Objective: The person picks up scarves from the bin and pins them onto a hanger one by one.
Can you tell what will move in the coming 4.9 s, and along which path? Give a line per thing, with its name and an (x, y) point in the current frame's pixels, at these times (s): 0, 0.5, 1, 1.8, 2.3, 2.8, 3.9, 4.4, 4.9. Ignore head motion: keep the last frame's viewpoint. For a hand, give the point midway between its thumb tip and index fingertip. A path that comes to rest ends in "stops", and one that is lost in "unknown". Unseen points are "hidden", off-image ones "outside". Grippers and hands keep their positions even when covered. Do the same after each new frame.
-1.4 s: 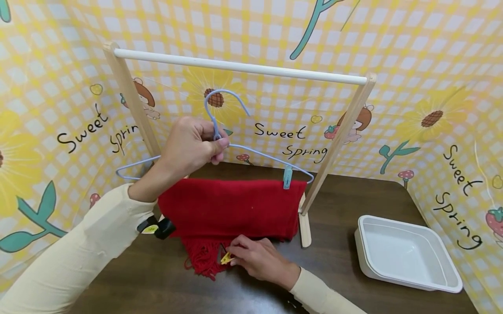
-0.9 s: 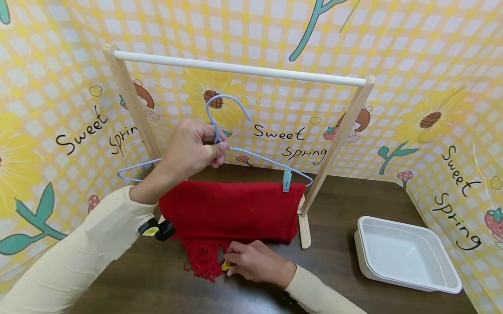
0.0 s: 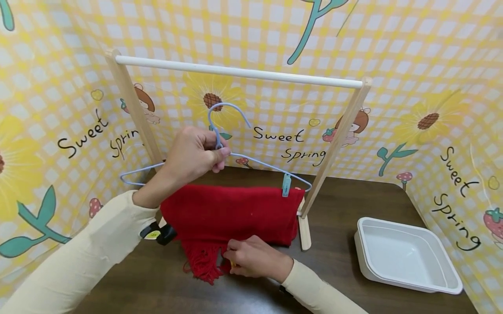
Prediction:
red fringed scarf: (232, 216) (234, 216) (233, 216) (233, 215) (236, 216) (236, 216) (229, 211) (219, 217) (218, 220)
yellow clothespin: (233, 263) hidden hidden hidden hidden (232, 250) (234, 225) (229, 213) (227, 206)
left hand: (220, 154) (222, 154) (222, 154) (222, 153) (226, 153) stops
right hand: (220, 264) (216, 269) (219, 269) (223, 263) (221, 262) (219, 254) (222, 227) (218, 215) (216, 208)

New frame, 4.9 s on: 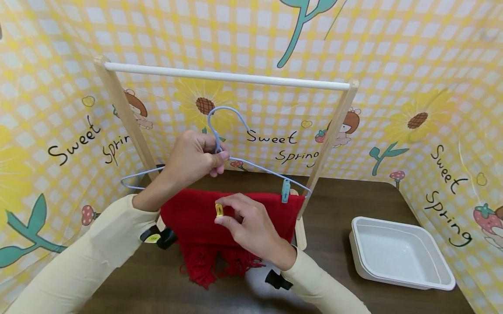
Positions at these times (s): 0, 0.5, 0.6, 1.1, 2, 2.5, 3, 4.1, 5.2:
red fringed scarf: (211, 223) (213, 227) (213, 227) (217, 230) (220, 232) (220, 234) (223, 237) (262, 213) (262, 212)
yellow clothespin: (219, 209) (215, 202) (213, 201) (207, 193) (202, 189) (198, 188) (193, 188) hidden hidden
teal clothespin: (285, 191) (287, 191) (287, 191) (288, 192) (291, 192) (292, 193) (296, 192) (297, 194) (299, 195)
right hand: (208, 212) (203, 204) (202, 202) (195, 197) (191, 190) (187, 188) (181, 187) (181, 191) (184, 185)

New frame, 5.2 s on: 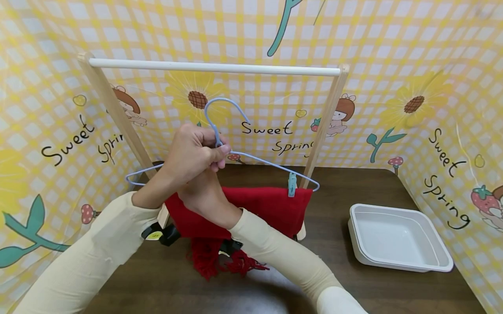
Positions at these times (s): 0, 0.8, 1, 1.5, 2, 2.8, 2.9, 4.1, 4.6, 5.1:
light blue wire hanger: (221, 149) (221, 151) (220, 151) (220, 154) (220, 154) (211, 148) (210, 147) (187, 137) (182, 135) (175, 135)
red fringed scarf: (255, 204) (252, 205) (251, 205) (248, 204) (248, 206) (253, 207) (254, 207) (204, 216) (208, 212) (205, 211)
yellow clothespin: hidden hidden hidden (172, 201) hidden hidden hidden (141, 198) (136, 198) (130, 199)
teal clothespin: (292, 185) (292, 185) (293, 184) (292, 182) (292, 184) (282, 176) (281, 175) (262, 162) (259, 160) (253, 160)
left hand: (220, 153) (218, 157) (218, 158) (216, 160) (216, 160) (210, 152) (209, 151) (190, 137) (186, 137) (179, 140)
right hand: (177, 181) (175, 181) (175, 182) (175, 186) (175, 183) (173, 191) (174, 191) (200, 197) (234, 193) (267, 187)

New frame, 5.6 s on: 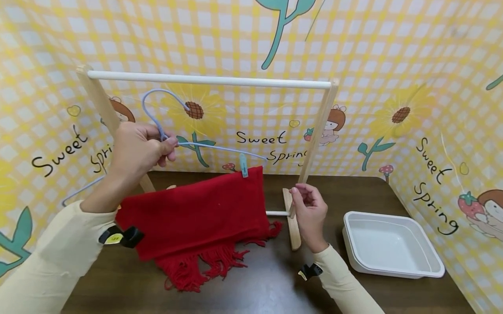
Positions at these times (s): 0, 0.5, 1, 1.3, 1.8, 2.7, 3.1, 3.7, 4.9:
light blue wire hanger: (166, 141) (160, 140) (148, 136) (140, 133) (131, 131) (134, 136) (133, 134) (130, 129) (119, 115)
red fringed scarf: (196, 218) (192, 216) (184, 215) (179, 214) (172, 212) (173, 213) (171, 213) (168, 211) (161, 202)
yellow clothespin: (119, 207) (113, 206) (101, 204) (93, 204) (85, 203) (85, 208) (84, 207) (81, 203) hidden
teal clothespin: (244, 166) (239, 164) (232, 160) (227, 158) (222, 156) (222, 160) (220, 158) (217, 153) (208, 143)
left hand: (170, 146) (165, 144) (154, 141) (144, 139) (139, 137) (139, 141) (138, 139) (137, 134) (128, 121)
right hand: (286, 187) (305, 180) (307, 177) (306, 176) (300, 176) (294, 172) stops

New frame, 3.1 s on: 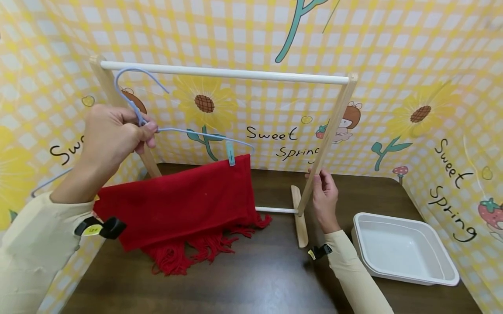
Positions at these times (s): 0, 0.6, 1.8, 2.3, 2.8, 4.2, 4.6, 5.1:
light blue wire hanger: (145, 126) (142, 121) (132, 107) (131, 101) (129, 96) (126, 94) (124, 88) (128, 98)
red fringed scarf: (180, 207) (177, 204) (171, 196) (169, 190) (167, 187) stops
teal clothespin: (230, 154) (227, 149) (219, 138) (217, 133) (214, 129) (210, 127) (210, 122) (210, 129)
left hand: (150, 133) (148, 127) (140, 114) (140, 106) (138, 102) (135, 100) (133, 94) (136, 103)

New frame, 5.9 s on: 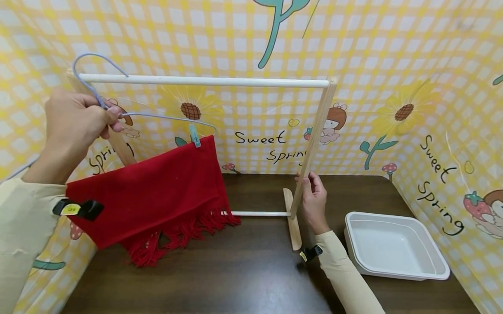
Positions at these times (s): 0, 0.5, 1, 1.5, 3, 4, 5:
light blue wire hanger: (107, 111) (105, 114) (106, 109) (108, 107) (115, 113) (127, 118) (134, 123)
red fringed scarf: (151, 195) (150, 197) (150, 194) (152, 193) (154, 193) (161, 195) (167, 196)
teal clothespin: (195, 136) (193, 138) (193, 135) (194, 133) (196, 137) (202, 141) (207, 144)
left hand: (117, 117) (113, 121) (114, 118) (117, 113) (123, 118) (134, 122) (140, 129)

